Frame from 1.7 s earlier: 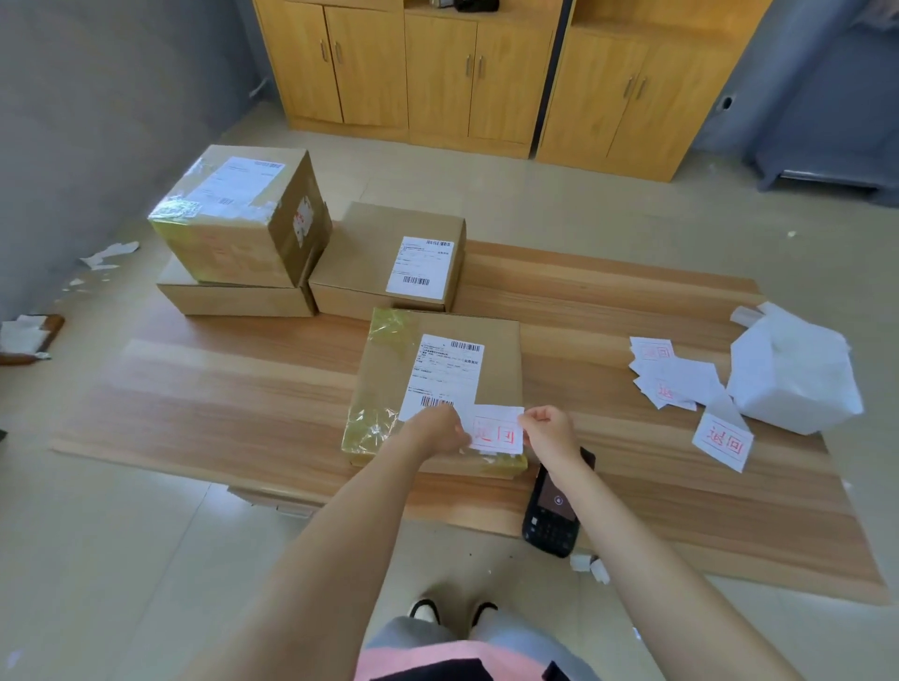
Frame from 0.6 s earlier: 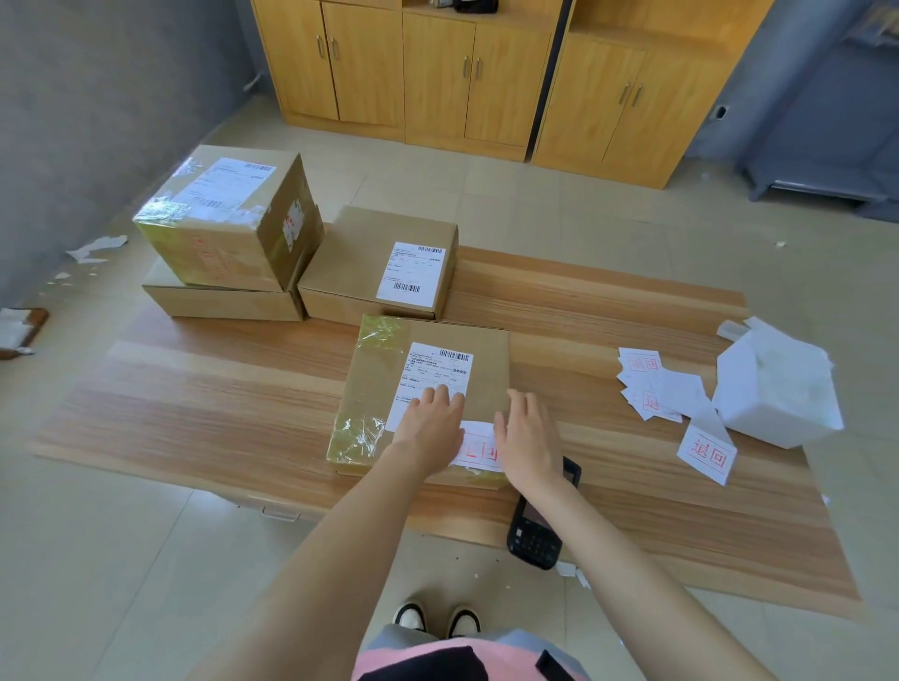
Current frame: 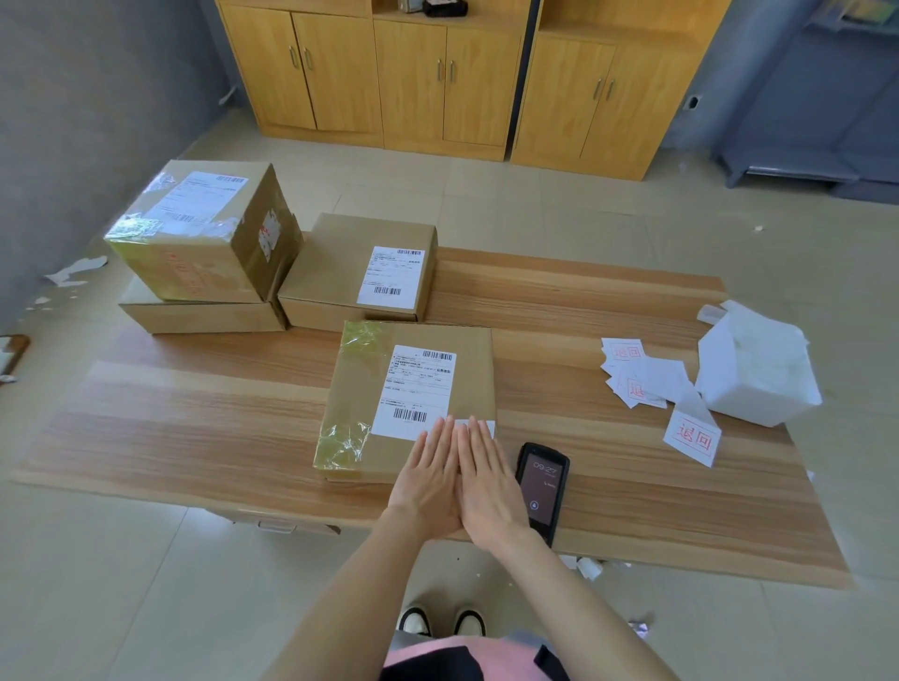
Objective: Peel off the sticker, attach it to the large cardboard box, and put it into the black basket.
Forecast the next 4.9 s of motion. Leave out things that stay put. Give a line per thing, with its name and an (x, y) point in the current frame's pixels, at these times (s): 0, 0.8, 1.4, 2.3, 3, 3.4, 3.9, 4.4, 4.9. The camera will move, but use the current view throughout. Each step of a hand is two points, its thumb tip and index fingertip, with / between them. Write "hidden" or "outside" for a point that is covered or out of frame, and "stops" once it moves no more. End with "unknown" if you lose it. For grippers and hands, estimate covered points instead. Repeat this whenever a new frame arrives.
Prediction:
large cardboard box with yellow tape: (407, 399) (407, 399) (411, 395) (405, 381) (175, 339) outside outside outside outside
white sticker with red characters: (475, 431) (466, 444) (465, 443) (468, 419) (289, 384) outside outside outside outside
left hand: (476, 492)/(463, 424) (460, 494)/(437, 424) (407, 428)/(359, 398) (351, 403)/(312, 413) (119, 430)/(35, 423) outside outside outside outside
right hand: (459, 475)/(467, 423) (465, 466)/(493, 423) (459, 434)/(504, 401) (450, 403)/(496, 371) (260, 380)/(322, 303) outside/(3, 312) outside outside outside

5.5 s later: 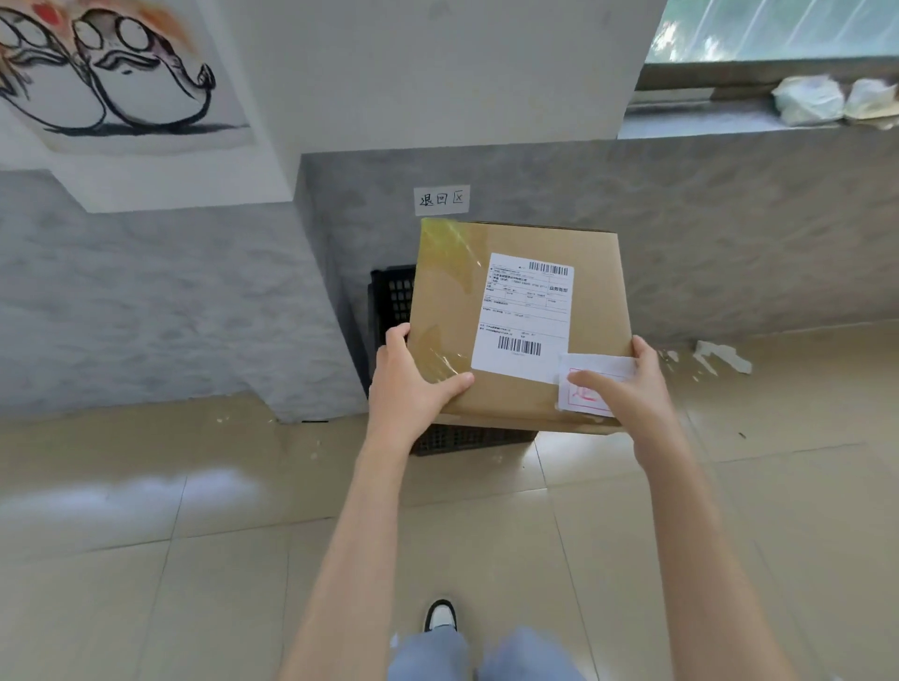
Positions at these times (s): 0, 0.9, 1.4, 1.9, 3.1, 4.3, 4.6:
large cardboard box with yellow tape: (517, 324) (493, 218) (478, 230) (481, 288) (504, 335) (504, 342) (502, 342)
white sticker with red characters: (596, 385) (555, 237) (527, 249) (521, 308) (537, 360) (538, 367) (533, 368)
left hand: (474, 372)/(414, 319) (466, 248)/(412, 229) (453, 253)/(411, 236) (462, 312)/(426, 295) (484, 362)/(457, 344) (481, 363)/(456, 342) (475, 361)/(454, 341)
right hand: (571, 371)/(626, 332) (535, 233)/(570, 209) (527, 226)/(544, 229) (523, 289)/(536, 289) (534, 339)/(551, 340) (533, 345)/(558, 348) (528, 347)/(546, 353)

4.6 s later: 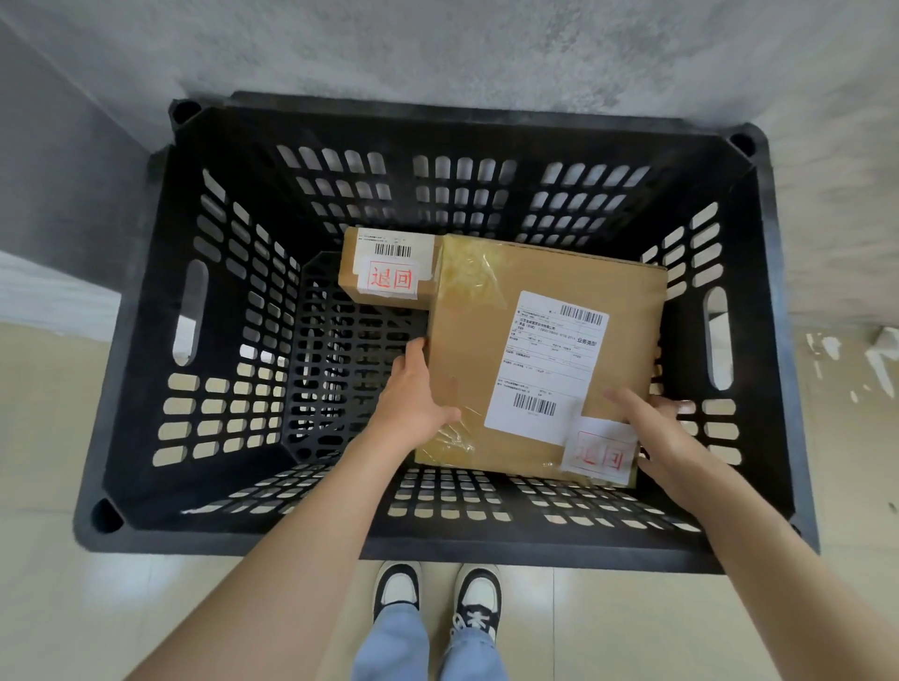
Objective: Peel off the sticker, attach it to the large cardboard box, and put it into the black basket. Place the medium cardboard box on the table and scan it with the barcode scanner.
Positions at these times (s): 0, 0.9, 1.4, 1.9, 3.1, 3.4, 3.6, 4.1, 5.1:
white sticker with red characters: (601, 449) (595, 452) (616, 431) (616, 431) hidden hidden hidden hidden hidden
left hand: (462, 409)/(423, 334) (453, 403)/(425, 352) (486, 387)/(433, 302) (624, 552)/(499, 305) unknown
right hand: (602, 387)/(636, 390) (593, 397)/(622, 404) (602, 385)/(656, 358) (885, 521)/outside unknown

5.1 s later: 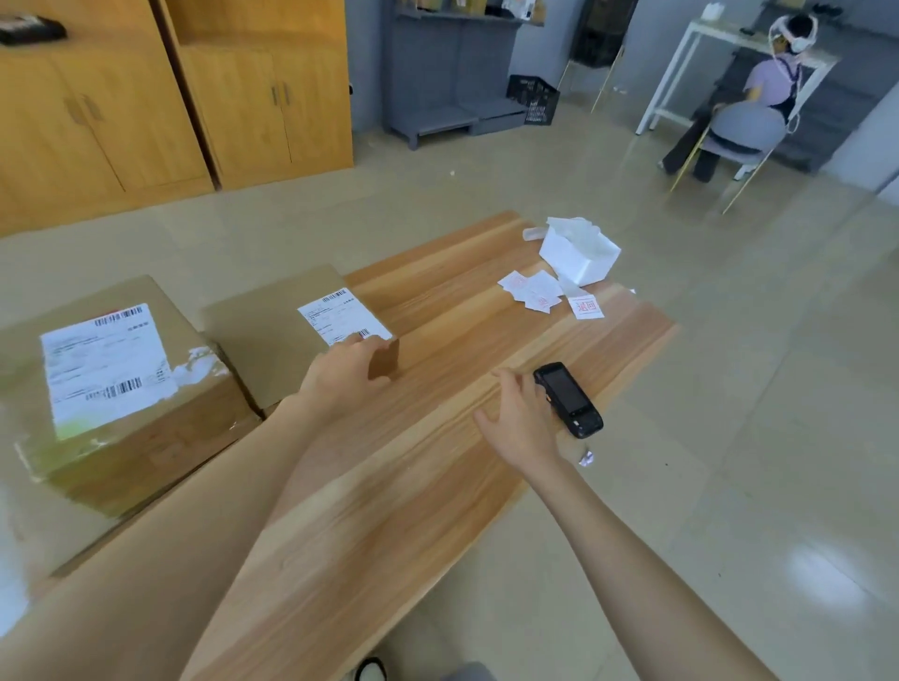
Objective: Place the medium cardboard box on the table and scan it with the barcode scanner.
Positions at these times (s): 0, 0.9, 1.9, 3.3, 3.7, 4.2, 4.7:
medium flat cardboard box: (295, 334) (316, 321) (356, 326) (437, 364) stops
black handheld barcode scanner: (567, 399) (567, 399) (567, 399) (567, 399) (567, 399) (568, 396) (571, 379)
left hand: (388, 375)/(385, 341) (312, 353)/(274, 337) (369, 367)/(310, 350) (469, 381)/(420, 359) (485, 387)/(437, 370) (495, 394)/(443, 382) (486, 400)/(434, 388)
right hand: (476, 402)/(494, 364) (386, 328)/(377, 299) (421, 354)/(408, 310) (521, 360)/(519, 330) (553, 387)/(552, 351) (561, 423)/(573, 375) (560, 394)/(557, 391)

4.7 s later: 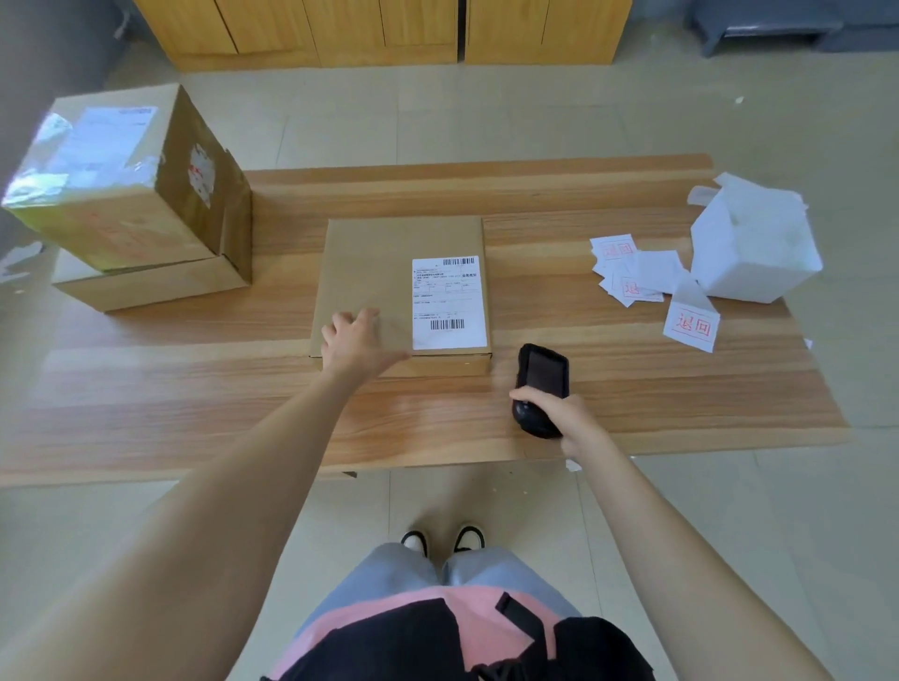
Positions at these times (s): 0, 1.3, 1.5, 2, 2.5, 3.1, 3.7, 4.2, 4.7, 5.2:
black handheld barcode scanner: (541, 390) (462, 379) (463, 386) (465, 388) (530, 352) (527, 391) (526, 398) (531, 402) (522, 383) (522, 383)
left hand: (411, 350)/(373, 307) (382, 347)/(356, 312) (382, 348)/(356, 311) (382, 348)/(356, 310) (383, 347)/(356, 310) (383, 347)/(356, 310) (382, 347)/(355, 311) (384, 348)/(355, 310) (384, 343)/(361, 310) (418, 308)/(420, 271)
right hand: (510, 397)/(525, 394) (439, 402)/(455, 393) (439, 409)/(457, 396) (439, 413)/(460, 395) (501, 373)/(535, 358) (502, 415)/(540, 392) (502, 429)/(545, 407) (507, 430)/(551, 414) (527, 381)/(557, 363) (537, 361)/(566, 335)

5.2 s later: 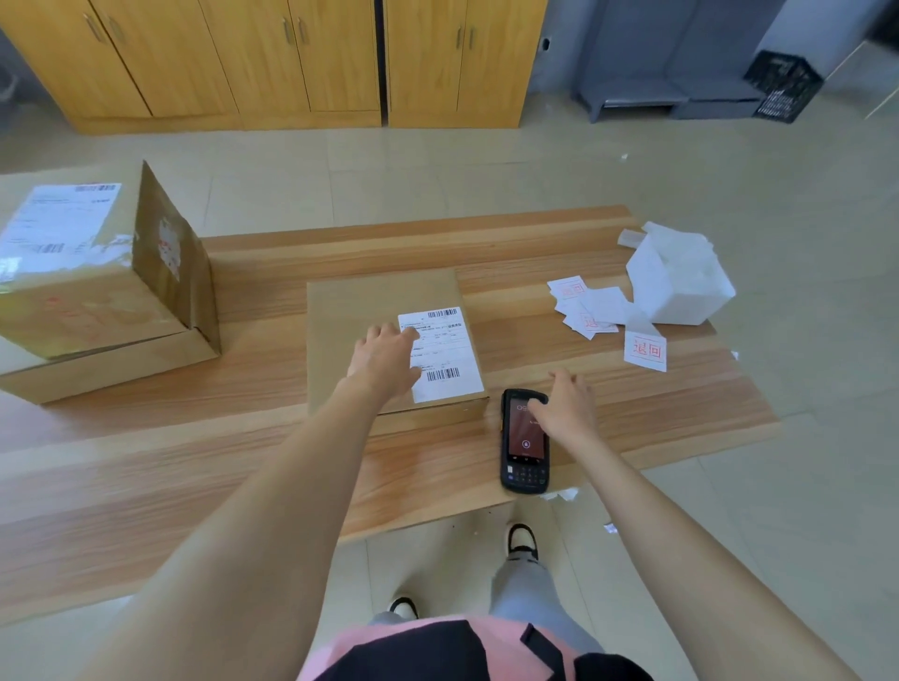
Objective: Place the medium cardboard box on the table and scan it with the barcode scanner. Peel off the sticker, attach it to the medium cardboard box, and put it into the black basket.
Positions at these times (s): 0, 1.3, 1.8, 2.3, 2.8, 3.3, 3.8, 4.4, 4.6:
white sticker with red characters and backing paper: (646, 350) (646, 350) (644, 349) (655, 301) (646, 264) (643, 267) (640, 264) stops
left hand: (417, 362)/(412, 326) (606, 331)/(597, 317) (607, 328)/(598, 318) (629, 296)/(615, 292) (641, 262)/(628, 270) (642, 270)/(625, 280) (631, 265)/(616, 278) (620, 259)/(609, 268) (614, 259)/(607, 268)
right hand: (532, 399)/(552, 372) (660, 348)/(666, 331) (650, 335)/(650, 347) (648, 296)/(654, 296) (637, 266)/(636, 273) (638, 274)/(631, 279) (629, 268)/(625, 279) stops

